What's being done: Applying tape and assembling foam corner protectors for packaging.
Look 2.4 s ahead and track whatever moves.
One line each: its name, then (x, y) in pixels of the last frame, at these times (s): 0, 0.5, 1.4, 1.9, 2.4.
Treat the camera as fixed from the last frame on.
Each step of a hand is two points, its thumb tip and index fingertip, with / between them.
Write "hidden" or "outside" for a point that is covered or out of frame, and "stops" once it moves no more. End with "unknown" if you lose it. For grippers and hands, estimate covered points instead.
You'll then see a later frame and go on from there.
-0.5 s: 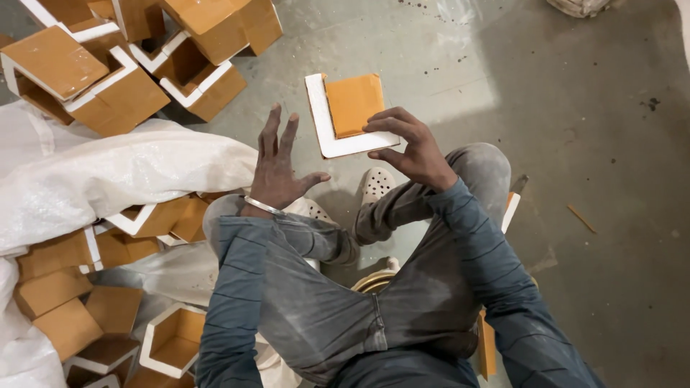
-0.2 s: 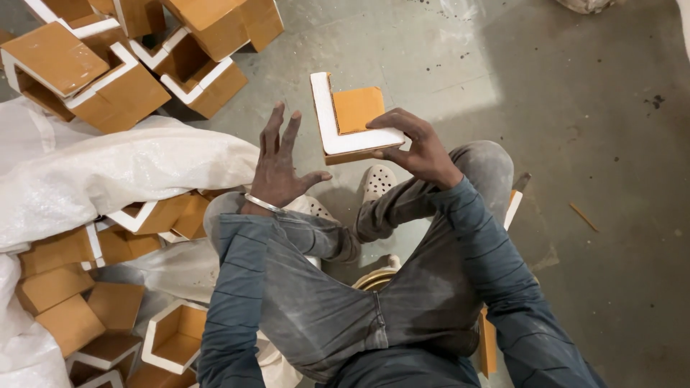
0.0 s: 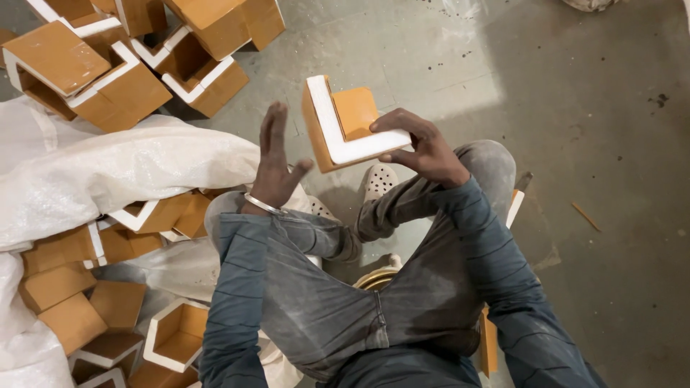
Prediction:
cardboard and white foam corner protector: (349, 125) (331, 139) (339, 139) stops
left hand: (314, 166)/(282, 107) (316, 178)/(286, 111) (328, 183)/(302, 114) (327, 176)/(302, 113) (324, 175)/(319, 135)
right hand: (377, 160)/(375, 129) (384, 154)/(367, 133) (392, 145)/(371, 129) (391, 145)/(370, 125) (398, 143)/(372, 124)

